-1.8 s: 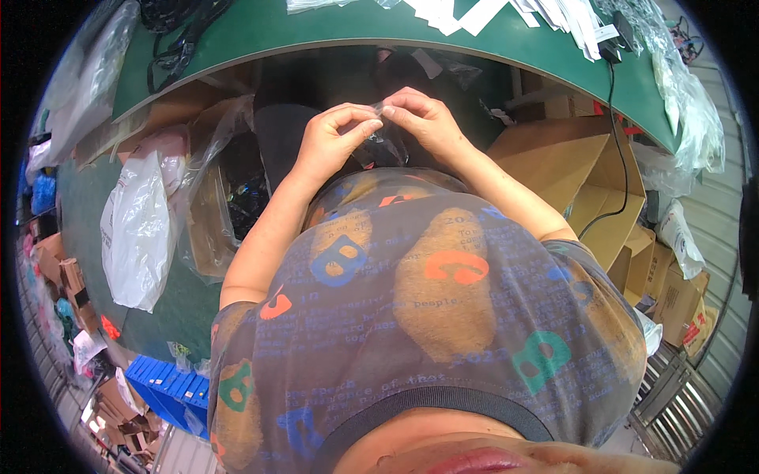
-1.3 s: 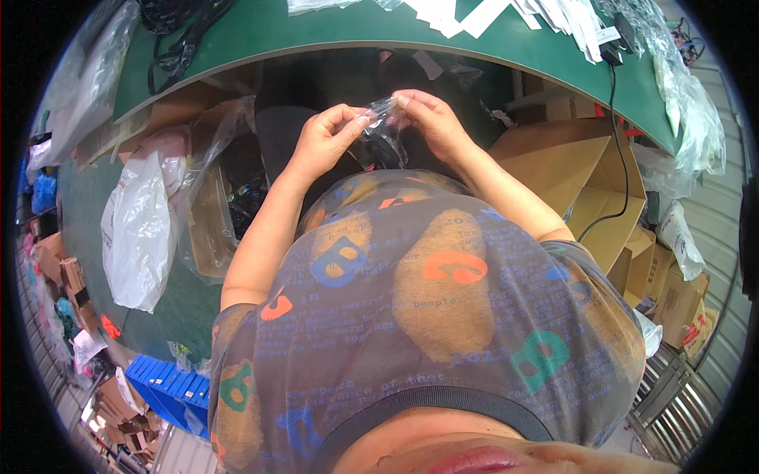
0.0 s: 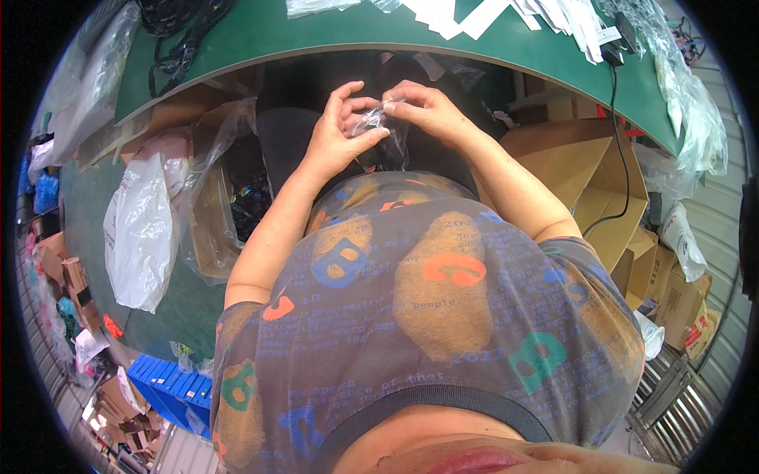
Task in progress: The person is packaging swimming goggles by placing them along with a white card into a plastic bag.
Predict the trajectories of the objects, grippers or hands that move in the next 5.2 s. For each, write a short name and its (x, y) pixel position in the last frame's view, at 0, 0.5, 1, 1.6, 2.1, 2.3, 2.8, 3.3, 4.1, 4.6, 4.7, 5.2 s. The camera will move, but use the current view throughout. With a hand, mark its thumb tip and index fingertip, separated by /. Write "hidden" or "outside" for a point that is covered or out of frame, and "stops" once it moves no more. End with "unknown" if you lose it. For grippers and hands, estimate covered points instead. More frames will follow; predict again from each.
clear bag with dark goggles inside: (383, 140) (384, 140) (386, 141) (384, 142) (388, 143) (388, 144) (390, 144) (389, 142) (390, 144) (442, 138) (511, 136) (621, 237)
black swimming goggles with mirrored lenses: (179, 57) (179, 57) (179, 57) (179, 57) (179, 57) (179, 57) (179, 57) (179, 57) (179, 57) (179, 57) (179, 57) (201, 28)
left hand: (381, 134)/(361, 86) (384, 133)/(362, 83) (387, 130)/(362, 81) (386, 129)/(360, 81) (390, 129)/(365, 80) (394, 129)/(367, 81) (393, 128)/(368, 77) (373, 115)/(373, 109) (373, 117)/(375, 119) (354, 97)/(358, 98) (274, 56)/(278, 59) (205, 20)/(201, 23)
right hand: (389, 108)/(386, 108) (384, 114)/(382, 116) (386, 113)/(382, 113) (388, 108)/(381, 105) (389, 109)/(386, 109) (388, 116)/(385, 114) (378, 117)/(381, 116) (380, 111)/(379, 107) (396, 120)/(395, 112) (475, 122)/(472, 113) (554, 115)/(550, 109) (646, 215)/(651, 217)

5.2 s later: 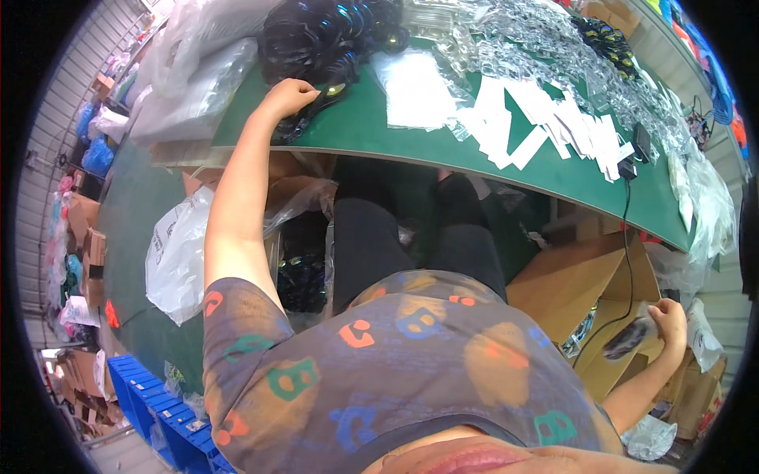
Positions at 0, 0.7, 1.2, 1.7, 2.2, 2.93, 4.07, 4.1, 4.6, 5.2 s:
black swimming goggles with mirrored lenses: (315, 102) (407, 165) (409, 231) (390, 224) (389, 224) (379, 213) (404, 226) (406, 226) (412, 211) (418, 210)
clear plastic goggle holder: hidden hidden hidden hidden hidden hidden (469, 60) (473, 61) (410, 206) (414, 211)
left hand: (317, 96)/(311, 96) (364, 158)/(372, 139) (412, 226)/(420, 232) (394, 224)/(402, 228) (396, 223)/(405, 227) (388, 214)/(395, 216) (411, 222)/(419, 226) (412, 223)/(420, 227) (398, 197)/(420, 203) (409, 226)/(412, 218)
right hand: (653, 311)/(658, 312) (420, 207)/(434, 137) (505, 93)/(494, 91) (458, 101)/(463, 89) (411, 70)/(417, 68) (437, 46)/(449, 45) (491, 66)/(489, 63) (491, 64)/(492, 61) (418, 210)/(420, 214) (425, 227)/(415, 210)

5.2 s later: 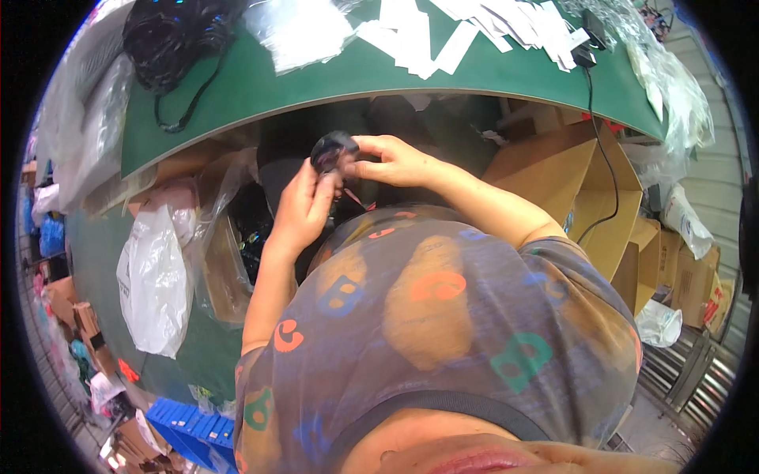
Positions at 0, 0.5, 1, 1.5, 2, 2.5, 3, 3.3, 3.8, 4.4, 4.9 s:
black swimming goggles with mirrored lenses: (333, 159) (327, 167) (322, 171) (330, 169) (352, 164) (343, 161) (349, 160) (351, 159) (357, 170) (332, 175) (345, 172)
clear plastic goggle holder: (334, 158) (327, 162) (321, 165) (328, 166) (350, 157) (339, 148) (347, 153) (349, 154) (355, 169) hidden hidden
small clear plastic accessory case: hidden hidden outside outside (352, 171) (352, 168) (351, 164) (351, 163) hidden hidden hidden
white paper card: (457, 46) (457, 46) (457, 46) (457, 46) (457, 46) (457, 46) (457, 46) (464, 63) (370, 180) (327, 161) (344, 160)
left hand: (333, 177)/(335, 166) (328, 164)/(331, 166) (322, 167)/(328, 157) (331, 162)/(337, 153) (342, 152)/(363, 154) (338, 154)/(361, 152) (343, 168)/(357, 152) (358, 169)/(364, 155) (342, 156)/(375, 157) (337, 175)/(345, 156) (362, 177)/(358, 156)
right hand: (351, 172)/(336, 156) (428, 72)/(423, 60) outside outside (360, 178)/(364, 173) (362, 195)/(358, 187) (451, 89)/(446, 72) (468, 93)/(462, 80) (366, 149)/(356, 134) (354, 159)/(347, 155) (343, 159)/(341, 127)

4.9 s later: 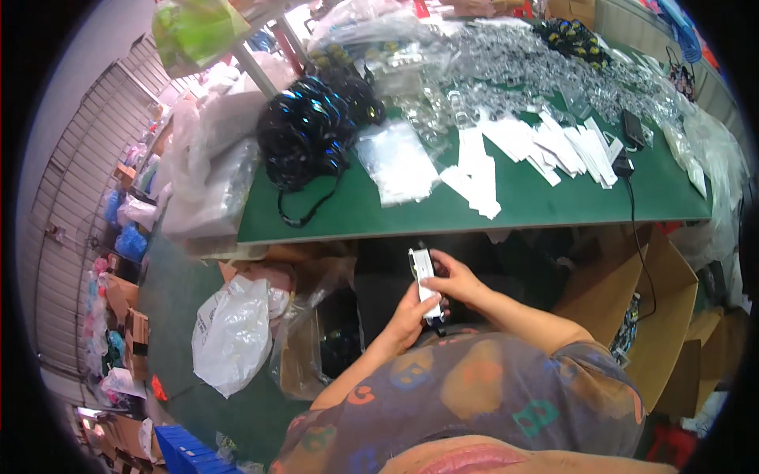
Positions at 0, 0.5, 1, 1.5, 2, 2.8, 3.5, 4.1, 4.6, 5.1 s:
black swimming goggles with mirrored lenses: (426, 292) (401, 289) (430, 289) (431, 297) (406, 330) (415, 334) (450, 285) (453, 289) (452, 293) (450, 297)
white paper card: (426, 282) (399, 276) (423, 285) (430, 294) (406, 322) (436, 294) (459, 271) (462, 277) (459, 280) hidden
clear plastic bag: hidden hidden hidden hidden hidden hidden hidden (403, 167) (405, 160) (448, 277)
left hand: (438, 297)/(437, 280) (404, 285)/(410, 270) (429, 297)/(434, 284) (434, 302)/(440, 299) (407, 321)/(424, 318) (416, 313)/(435, 328) (439, 271)/(433, 261) (412, 201)/(404, 184) (404, 184)/(401, 177) (430, 287)/(431, 288)
right hand: (425, 281)/(426, 254) (442, 293)/(435, 305) (431, 253)/(432, 236) (427, 250)/(433, 234) (427, 299)/(413, 290) (435, 329)/(417, 310) (443, 307)/(447, 301) (452, 311)/(456, 303) (447, 317)/(449, 303) (450, 310)/(451, 306)

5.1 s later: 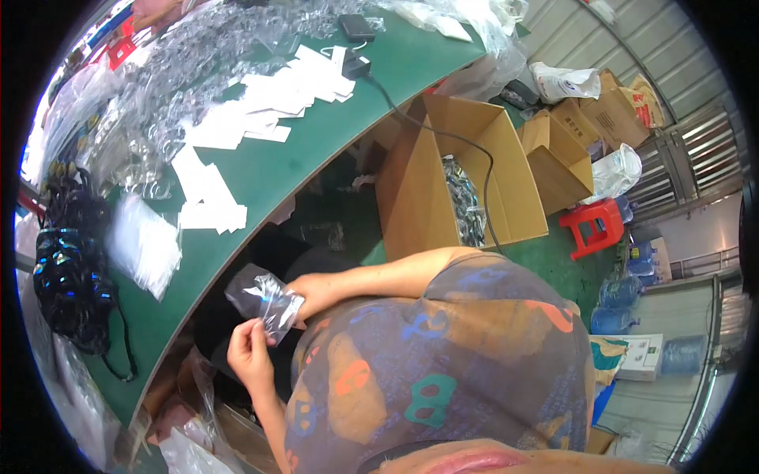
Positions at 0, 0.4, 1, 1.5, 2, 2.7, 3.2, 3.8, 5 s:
black swimming goggles with mirrored lenses: (282, 313) (301, 261) (282, 295) (284, 301) (268, 299) (275, 302) (290, 317) (286, 311) (275, 317)
clear plastic bag: (263, 301) (262, 313) (271, 315) (270, 325) (277, 326) (268, 310) (269, 304) (244, 303) (257, 317)
left hand: (258, 324)/(260, 323) (258, 329)/(250, 321) (271, 328)/(269, 325) (276, 326)/(277, 327) (286, 328)/(281, 329) (268, 316)/(273, 316) (264, 315)/(259, 312) (273, 330)/(270, 329) (256, 323)/(261, 311)
right hand: (293, 324)/(292, 318) (301, 284)/(304, 272) (285, 317)/(286, 308) (288, 322)/(291, 314) (282, 322)/(275, 314) (287, 318)/(269, 301) (316, 321)/(297, 304) (272, 301)/(277, 320) (296, 328)/(286, 318)

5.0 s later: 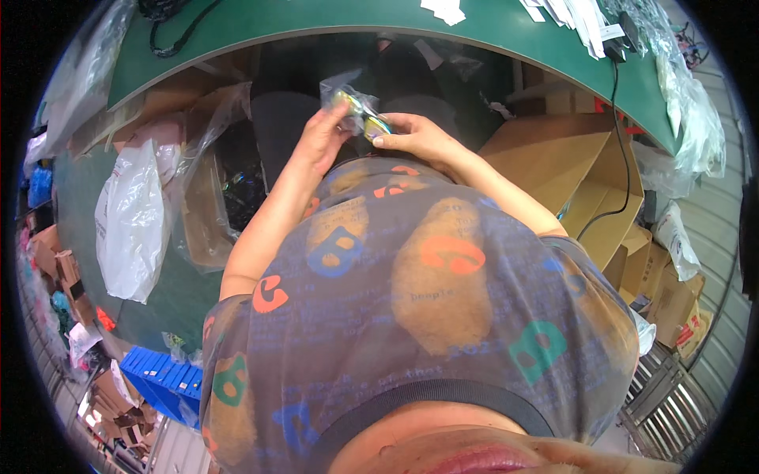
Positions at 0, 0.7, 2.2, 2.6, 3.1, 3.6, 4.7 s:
black swimming goggles with mirrored lenses: (363, 115) (354, 100) hidden (363, 104) (350, 141) (370, 145) (365, 137)
clear plastic bag: (349, 100) (346, 86) (368, 100) (364, 105) (348, 135) (368, 136) (366, 130)
left hand: (343, 103)/(355, 100) (352, 121)/(342, 101) (376, 117)/(364, 111) (366, 120)/(359, 121) (327, 138)/(309, 142) (361, 135)/(359, 129) (355, 119)/(353, 118)
right hand: (376, 141)/(369, 126) (372, 129)/(374, 85) (370, 94)/(375, 99) (381, 114)/(378, 111) (360, 109)/(352, 134) (371, 110)/(356, 130) (378, 113)/(375, 103)

